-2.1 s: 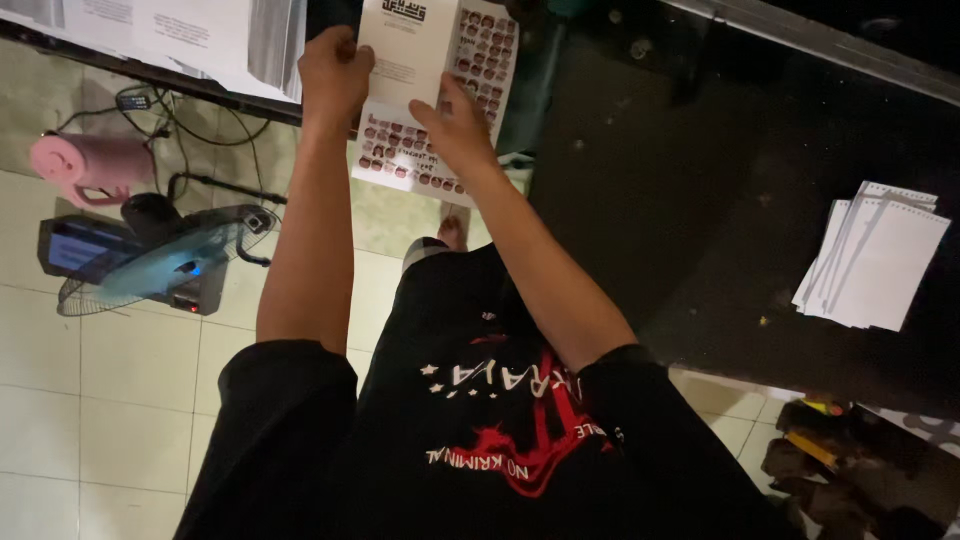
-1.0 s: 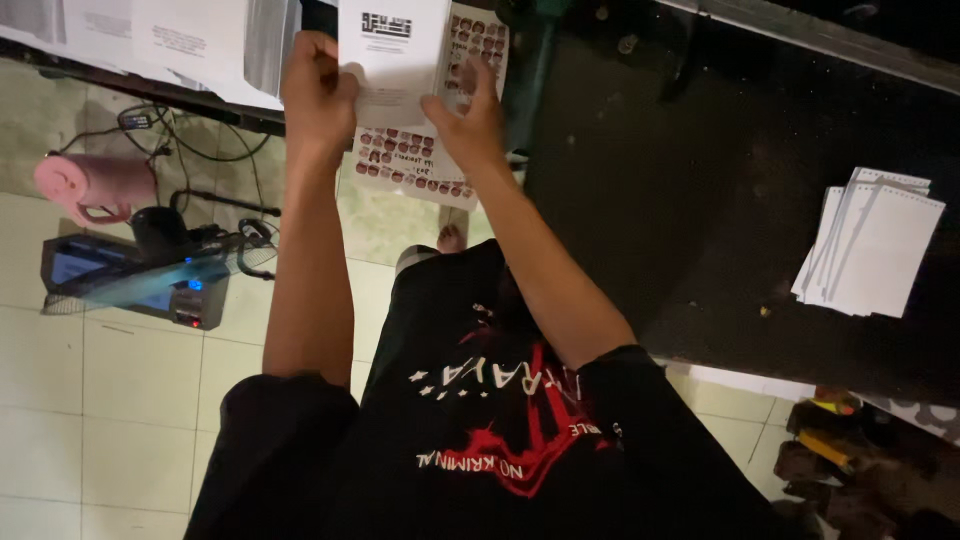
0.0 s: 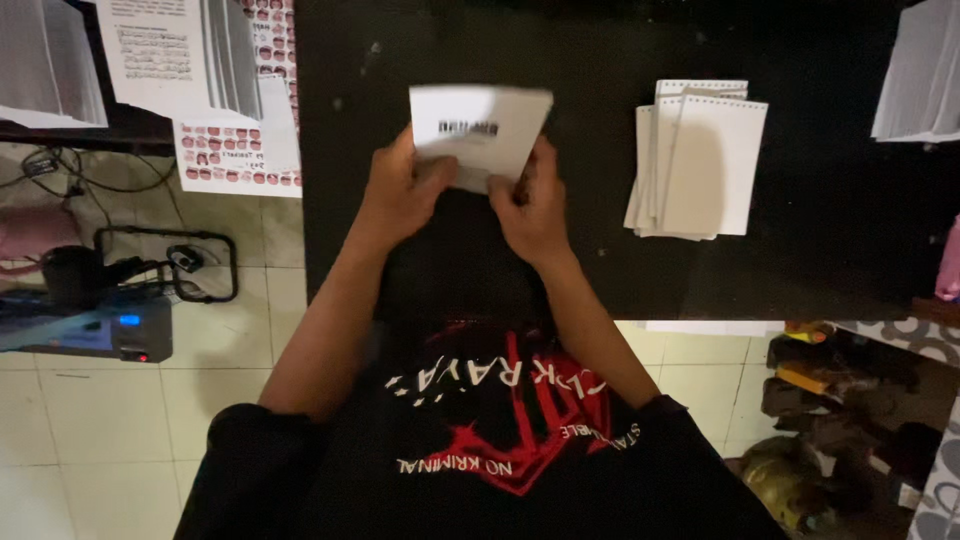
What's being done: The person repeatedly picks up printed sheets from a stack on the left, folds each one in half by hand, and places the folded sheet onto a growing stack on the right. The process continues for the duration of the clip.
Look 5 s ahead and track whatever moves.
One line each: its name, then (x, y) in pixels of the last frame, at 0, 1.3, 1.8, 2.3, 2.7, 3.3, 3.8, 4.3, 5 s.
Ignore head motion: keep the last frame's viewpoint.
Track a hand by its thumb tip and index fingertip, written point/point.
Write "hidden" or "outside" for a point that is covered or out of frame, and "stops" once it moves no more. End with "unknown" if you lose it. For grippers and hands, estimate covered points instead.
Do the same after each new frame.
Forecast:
bundle of printed sheets with a black title logo: (477, 135) (493, 4) (494, 6) (492, 6) (616, 75) (710, 165) stops
bundle of printed white sheets: (154, 45) (154, 45) (154, 45) (154, 45) (154, 45) (154, 45) (162, 55) (169, 57) (171, 57)
left hand: (450, 159)/(450, 145) (387, 109)/(353, 98) (406, 114)/(367, 96) (403, 117)/(368, 99) (403, 119)/(369, 97) (109, 19)/(102, 18) (113, 49)/(125, 52) (120, 51)/(123, 47) (113, 62)/(102, 55)
right hand: (499, 177)/(517, 136) (510, 53)/(528, 12) (509, 51)/(526, 12) (509, 51)/(530, 10) (629, 125)/(667, 116) (631, 168)/(625, 159) (136, 101)/(185, 54) (155, 99)/(199, 59) (165, 110)/(201, 64)

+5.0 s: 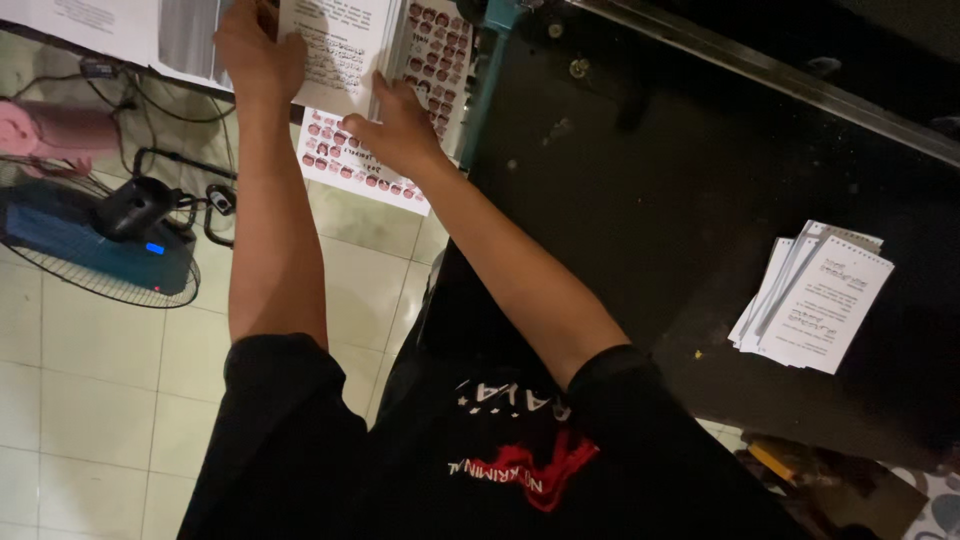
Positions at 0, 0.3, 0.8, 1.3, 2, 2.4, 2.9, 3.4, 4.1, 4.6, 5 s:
bundle of printed white sheets: (339, 48) (323, 46) (614, 183) (643, 219) (660, 227) (655, 200) (667, 177) (675, 122) (686, 100) (683, 97) (690, 101)
left hand: (285, 41)/(280, 33) (273, 54)/(267, 35) (598, 208)/(591, 181) (624, 229)/(627, 210) (638, 235)/(645, 221) (624, 220)/(634, 202) (643, 221)/(661, 196) (518, 143)/(480, 132) (533, 146)/(490, 130) (529, 148)/(493, 133) (535, 148)/(504, 139)
right hand: (343, 118)/(378, 71) (356, 114)/(397, 58) (610, 222)/(632, 191) (637, 244)/(672, 220) (676, 246)/(684, 230) (663, 241)/(688, 215) (678, 253)/(718, 215) (692, 190)/(725, 156) (705, 168)/(737, 126) (703, 167)/(734, 128) (713, 177)/(744, 135)

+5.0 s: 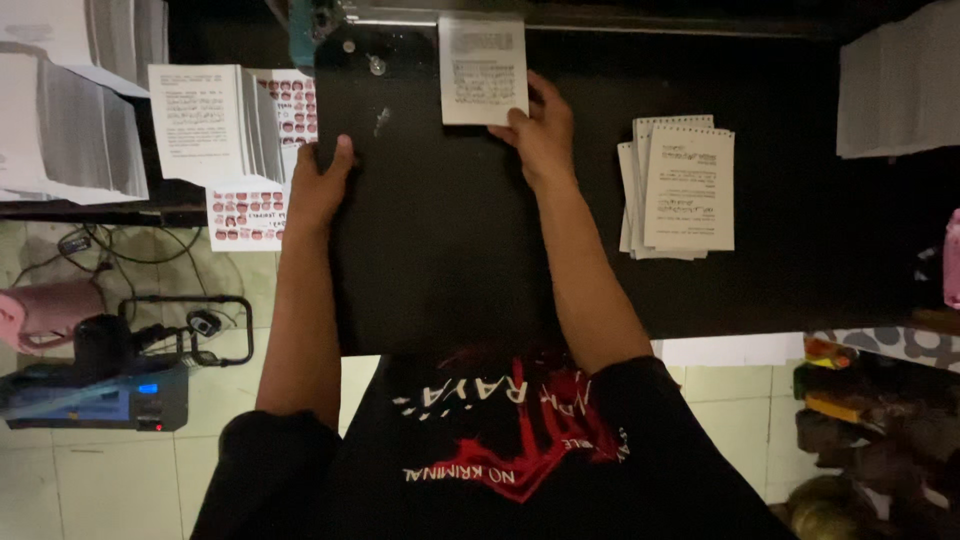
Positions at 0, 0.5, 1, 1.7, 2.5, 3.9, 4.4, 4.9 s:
bundle of printed white sheets: (483, 69) (637, 118) (696, 180) stops
bundle of printed white sheets: (198, 121) (198, 121) (198, 121) (187, 130) (201, 127) (458, 152) (468, 190) (478, 188)
left hand: (345, 138)/(335, 147) (362, 145)/(338, 148) (351, 144)/(335, 147) (149, 136)/(144, 135) (167, 139)/(166, 129) (433, 166)/(423, 144) (442, 191)/(439, 184) (452, 190)/(444, 181)
right hand: (512, 113)/(524, 73) (660, 182)/(688, 163) (636, 216)/(651, 209) (197, 189)/(203, 143) (204, 181)/(229, 132) (469, 193)/(474, 146) (467, 189)/(466, 180) (484, 197)/(484, 186)

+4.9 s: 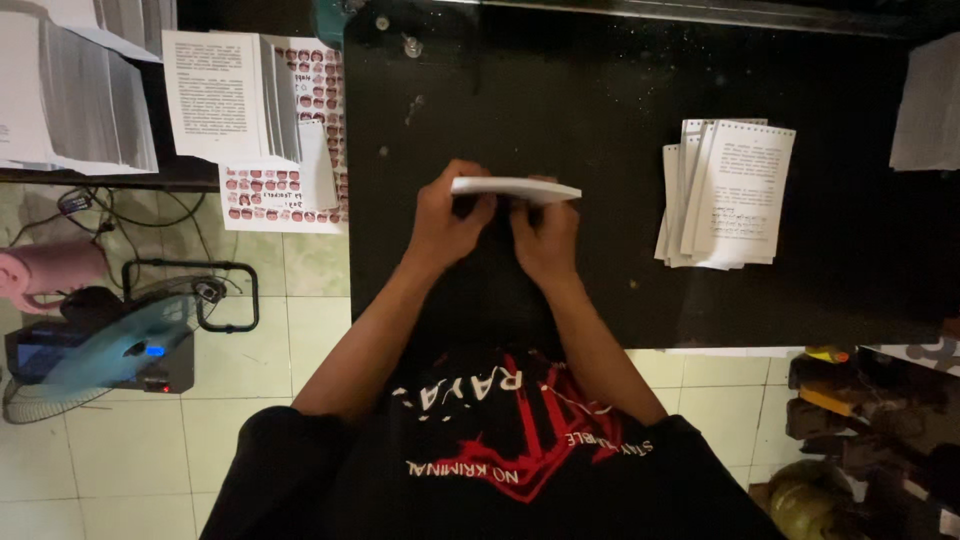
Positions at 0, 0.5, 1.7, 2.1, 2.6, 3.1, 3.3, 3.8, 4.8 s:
bundle of printed white sheets: (516, 189) (504, 147) (521, 55) (520, 50) (522, 50) (522, 51) (531, 70) (819, 157) (744, 187)
left hand: (493, 194)/(486, 185) (500, 194)/(496, 165) (372, 128)/(357, 146) (358, 118)/(351, 137) (363, 120)/(363, 136) (375, 125)/(368, 133) (389, 123)/(357, 139) (405, 127)/(380, 146) (174, 109)/(161, 111)
right hand: (522, 200)/(524, 189) (530, 204)/(566, 159) (550, 103)/(565, 56) (549, 96)/(573, 52) (552, 95)/(574, 51) (553, 98)/(574, 48) (564, 127)/(587, 78) (827, 226)/(868, 226) (203, 156)/(241, 105)

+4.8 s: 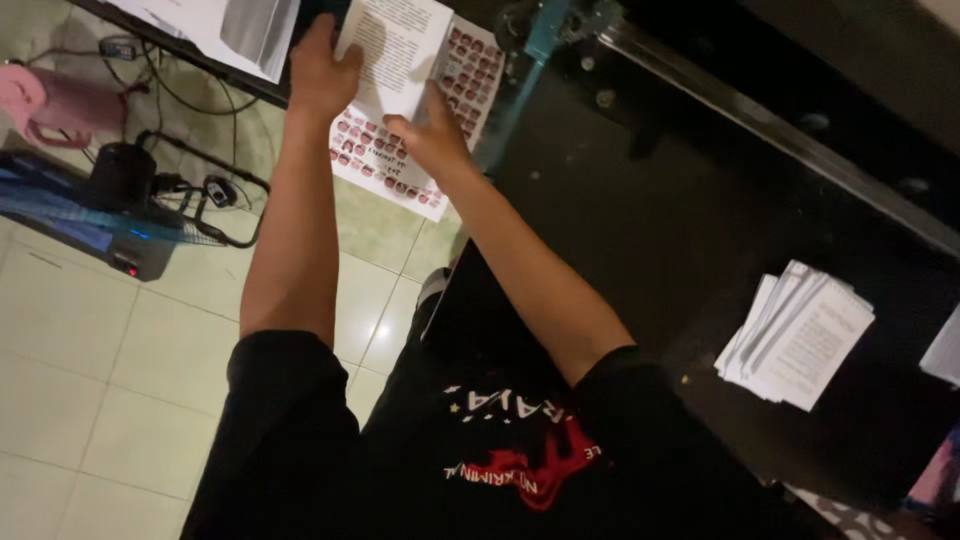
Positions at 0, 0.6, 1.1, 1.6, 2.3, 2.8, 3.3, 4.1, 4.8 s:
bundle of printed white sheets: (390, 54) (391, 54) (396, 50) (396, 43) (679, 243) (666, 247) (691, 224) (686, 158) (689, 142)
left hand: (354, 46)/(340, 42) (360, 47)/(357, 36) (354, 54)/(347, 39) (344, 65)/(345, 44) (664, 260)/(684, 231) (658, 261)/(668, 252) (669, 259)/(673, 237) (565, 155)/(520, 114) (599, 168)/(536, 112)
right hand: (387, 114)/(429, 77) (392, 109)/(425, 77) (392, 118)/(424, 76) (408, 99)/(469, 51) (667, 285)/(723, 247) (673, 283)/(686, 266) (697, 286)/(742, 266) (707, 228)/(738, 201) (710, 202)/(743, 172)

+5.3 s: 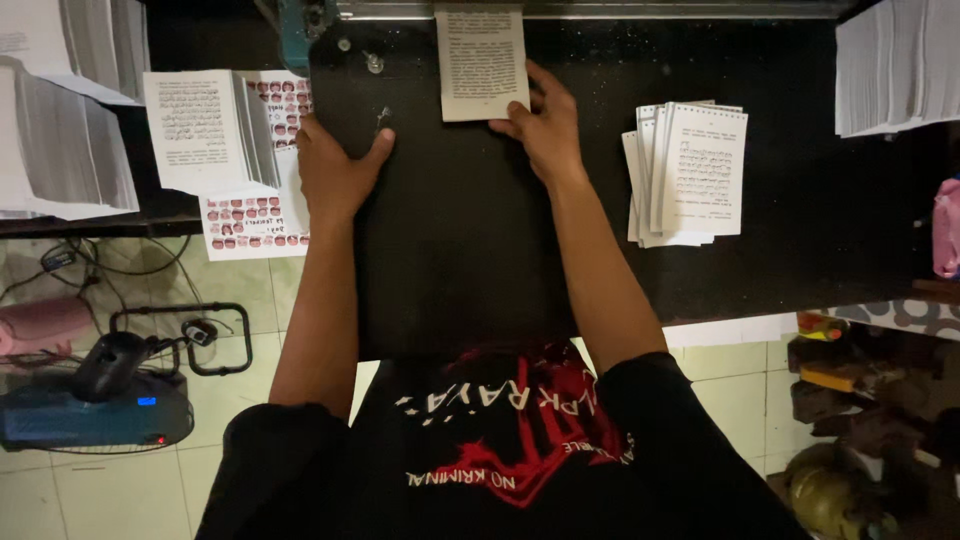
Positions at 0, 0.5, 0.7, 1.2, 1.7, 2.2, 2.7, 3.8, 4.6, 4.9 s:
bundle of printed white sheets: (483, 64) (500, 81) (640, 106) (703, 165) stops
bundle of printed white sheets: (194, 129) (194, 129) (194, 129) (194, 129) (195, 133) (198, 131) (196, 129) (382, 115) (485, 192) (490, 193)
left hand: (390, 132)/(324, 121) (388, 141)/(326, 120) (390, 142)/(313, 117) (361, 135)/(325, 123) (154, 145)/(151, 126) (168, 146)/(164, 155) (163, 148)/(154, 137) (323, 134)/(319, 110) (454, 200)/(457, 192) (462, 198)/(462, 192)
right hand: (509, 105)/(526, 63) (535, 133)/(540, 100) (678, 177)/(710, 159) (645, 205)/(654, 191) (210, 182)/(211, 137) (204, 172)/(208, 154) (209, 172)/(210, 164) (394, 171)/(413, 109) (493, 207)/(496, 189) (496, 205)/(496, 194)

